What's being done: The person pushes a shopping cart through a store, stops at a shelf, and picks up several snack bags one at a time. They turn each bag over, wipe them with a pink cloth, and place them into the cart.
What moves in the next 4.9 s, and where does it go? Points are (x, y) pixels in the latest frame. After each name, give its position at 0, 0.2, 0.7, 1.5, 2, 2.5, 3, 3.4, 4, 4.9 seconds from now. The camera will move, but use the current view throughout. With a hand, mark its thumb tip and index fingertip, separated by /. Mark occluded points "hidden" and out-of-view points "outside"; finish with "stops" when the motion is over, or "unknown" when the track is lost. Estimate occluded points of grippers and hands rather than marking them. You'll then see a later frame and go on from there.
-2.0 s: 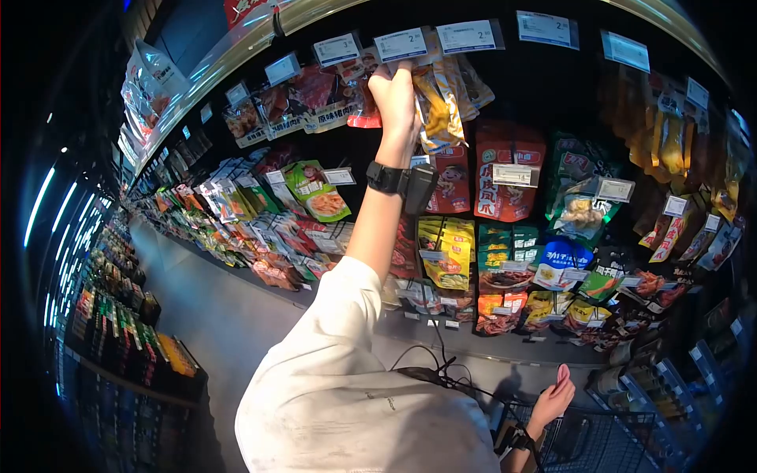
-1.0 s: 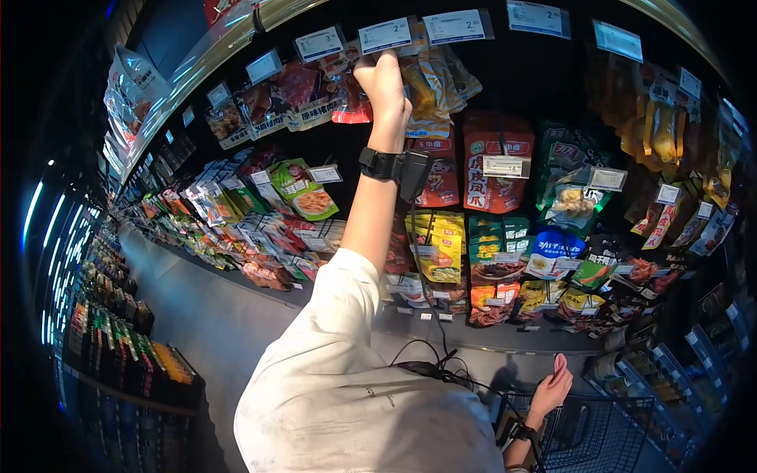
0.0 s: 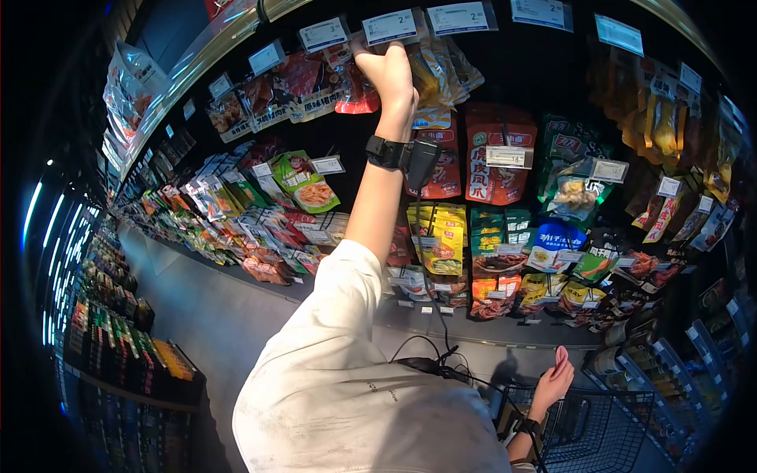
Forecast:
pink cloth: (559, 359) (560, 359) (562, 358) (605, 435) (576, 458) stops
left hand: (395, 38)/(378, 27) (400, 37)/(376, 21) (412, 37)/(399, 27) (417, 77)/(399, 59) (418, 78)/(400, 58) (427, 84)/(393, 32) (421, 83)/(379, 38) (440, 176)/(419, 129) (466, 262)/(477, 242) (558, 325)/(567, 318)
right hand: (554, 369)/(565, 360) (554, 369)/(565, 359) (554, 368)/(564, 359) (600, 434)/(609, 435) (495, 417)/(496, 410) (489, 430)/(490, 426) (479, 438)/(477, 422) (478, 415)/(478, 398) (472, 434)/(478, 429) (572, 472)/(581, 464)

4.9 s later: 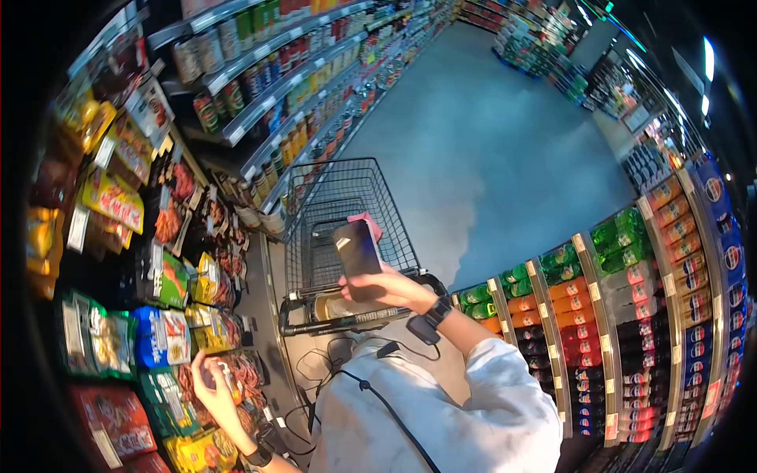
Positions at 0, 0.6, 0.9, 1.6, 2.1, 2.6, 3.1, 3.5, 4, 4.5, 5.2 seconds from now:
pink cloth: (368, 225) (368, 225) (368, 225) (368, 225) (363, 224) (357, 223) (351, 226) (294, 394) (295, 442) (314, 402) (278, 396)
black smartphone: (358, 258) (310, 216) (309, 242) (309, 252) (313, 252) (313, 252) hidden hidden hidden hidden hidden
black wire shopping cart: (349, 242) (358, 244) (346, 246) (341, 245) (343, 246) (343, 246) (354, 253) (344, 258) stops
left hand: (211, 363)/(203, 351) (325, 309)/(299, 292) (327, 311)/(302, 299) (327, 308)/(306, 302) (329, 308)/(309, 301) (324, 306)/(304, 299) (310, 340)/(295, 330) (289, 438)/(303, 405) (311, 454)/(285, 448) (307, 444)/(299, 432) outside
right hand: (356, 281)/(347, 268) (322, 196)/(314, 224) (316, 229)/(311, 251) (317, 256)/(318, 264) (353, 241)/(354, 235) (361, 226)/(367, 224) (345, 232)/(346, 218) (321, 425)/(308, 422) (327, 447)/(313, 451) (317, 409)/(297, 405) (272, 426)/(265, 409)

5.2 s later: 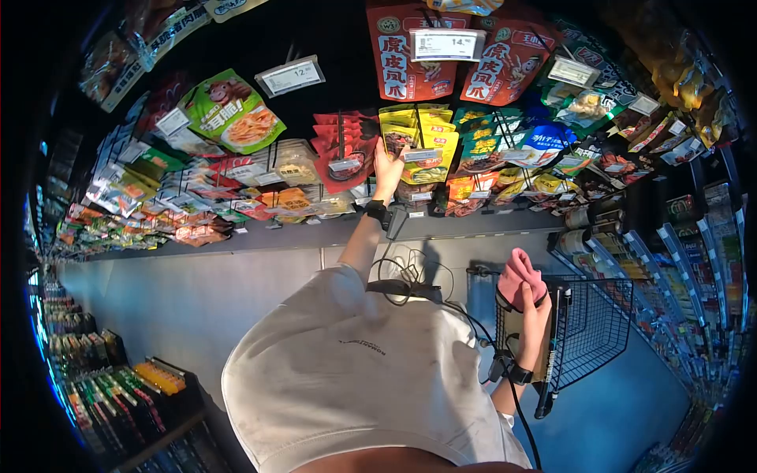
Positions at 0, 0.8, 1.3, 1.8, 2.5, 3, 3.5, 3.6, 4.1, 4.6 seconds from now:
pink cloth: (520, 279) (517, 248) (561, 282) (623, 331) (592, 357) (595, 311) (588, 287) (593, 294) (586, 315) (567, 305)
yellow snack bag: (423, 151) (432, 193) (511, 284) (568, 315) (564, 298) (583, 261) (563, 246) (557, 252) (582, 241) (552, 240)
left hand: (406, 147)/(387, 134) (423, 179)/(429, 177) (524, 276)/(528, 262) (606, 310)/(596, 311) (589, 261)/(587, 270) (595, 284)/(598, 277) (572, 260)/(582, 257) (566, 269)/(577, 265) (573, 280)/(564, 229) (557, 241)/(569, 264)
right hand: (527, 284)/(531, 275) (529, 252)/(535, 240) (533, 287)/(553, 261) (599, 329)/(614, 313) (576, 345)/(581, 329) (572, 306)/(593, 285) (566, 280)/(593, 266) (589, 287)/(582, 268) (565, 304)/(569, 303) (541, 298)/(584, 283)

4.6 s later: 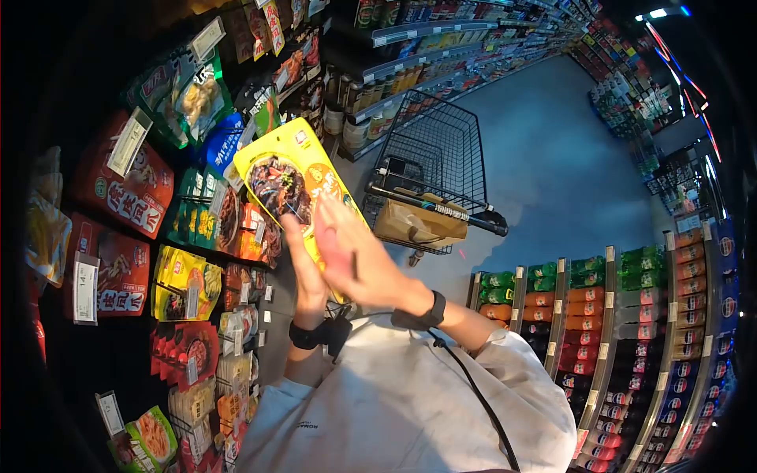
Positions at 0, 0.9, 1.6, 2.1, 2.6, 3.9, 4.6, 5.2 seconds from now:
pink cloth: (332, 247) (377, 203) (480, 183) (482, 160) (451, 173) (427, 204) (283, 230) (249, 294)
yellow snack bag: (298, 199) (313, 207) (450, 168) (452, 151) (441, 163) stops
yellow snack bag: (187, 285) (187, 285) (187, 285) (187, 285) (187, 285) (183, 280) (273, 277) (303, 244)
left hand: (280, 217)/(319, 196) (286, 228)/(311, 204) (404, 206)/(415, 182) (539, 223)/(549, 199) (348, 261)/(350, 247) (187, 300)/(181, 324) (249, 286)/(252, 283) (286, 269)/(273, 256)
right hand: (330, 259)/(331, 200) (365, 206)/(356, 195) (479, 161)/(477, 158) (477, 152)/(474, 150) (447, 169)/(448, 164) (420, 205)/(423, 191) (282, 231)/(272, 222) (267, 303)/(247, 299)

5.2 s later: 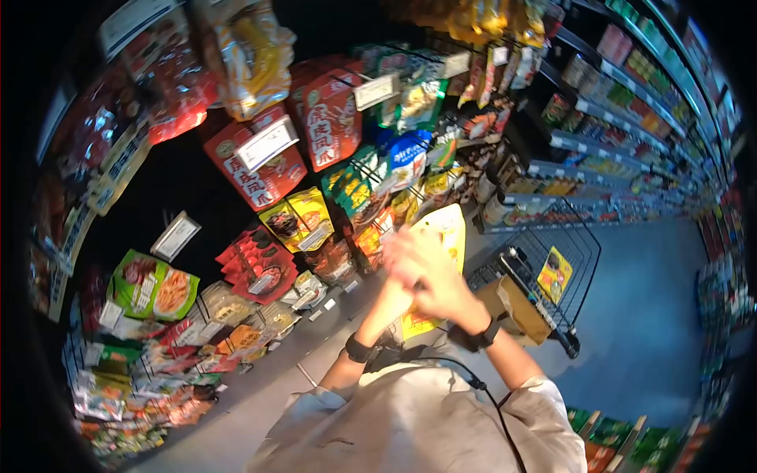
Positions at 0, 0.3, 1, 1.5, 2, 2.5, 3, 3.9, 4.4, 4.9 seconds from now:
pink cloth: (400, 260) (416, 273) (481, 241) (424, 270) (456, 236) (493, 273) (475, 272) (569, 275) (593, 287) (551, 289)
yellow snack bag: (435, 263) (418, 228) (412, 230) (391, 207) (390, 225) (444, 214) (470, 277) (489, 254) (574, 261) (544, 256)
left hand: (420, 269)/(414, 254) (399, 229)/(408, 222) (392, 216)/(397, 208) (410, 238)/(414, 220) (388, 259)/(407, 233) (448, 267)/(393, 232) (483, 280)/(475, 258) (551, 247)/(543, 244) (528, 234)/(505, 219) (355, 245)/(358, 243)
right hand: (406, 276)/(396, 262) (424, 294)/(413, 261) (460, 254)/(462, 227) (421, 282)/(428, 234) (441, 242)/(438, 218) (477, 275)/(479, 269) (468, 303)/(477, 257) (571, 277)/(554, 274) (594, 275)/(589, 277) (547, 286)/(547, 287)

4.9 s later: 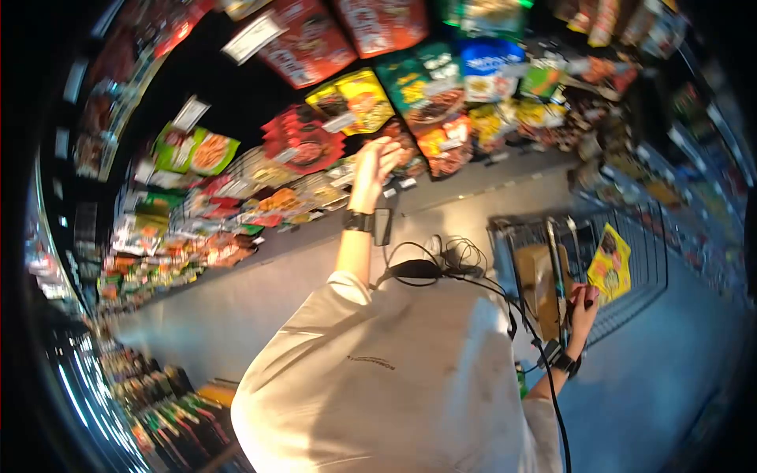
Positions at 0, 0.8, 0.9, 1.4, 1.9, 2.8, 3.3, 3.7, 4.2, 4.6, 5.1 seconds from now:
pink cloth: (585, 294) (572, 290) (573, 291) (572, 291) (574, 289) (623, 281) (599, 324) (602, 314) (635, 305) (633, 322) (649, 318)
yellow snack bag: (351, 102) (353, 104) (353, 104) (356, 116) (367, 140) (565, 226) (611, 259) (609, 227) (604, 266) (643, 234) (627, 309)
left hand: (382, 141)/(390, 139) (341, 100)/(320, 105) (347, 100)/(330, 96) (353, 131)/(351, 124) (360, 140)/(362, 143) (557, 251)/(555, 236) (591, 313)/(600, 280) (612, 240)/(608, 225) (627, 260)/(625, 242) (643, 309)/(635, 233) (634, 335)/(634, 299)
right hand: (583, 288)/(584, 289) (570, 279)/(580, 280) (573, 280)/(579, 287) (571, 280)/(579, 284) (570, 281)/(581, 283) (615, 279)/(641, 258) (590, 326)/(611, 297) (575, 330)/(599, 298) (618, 312)/(625, 282) (627, 318)/(641, 294) (640, 328)/(670, 302)

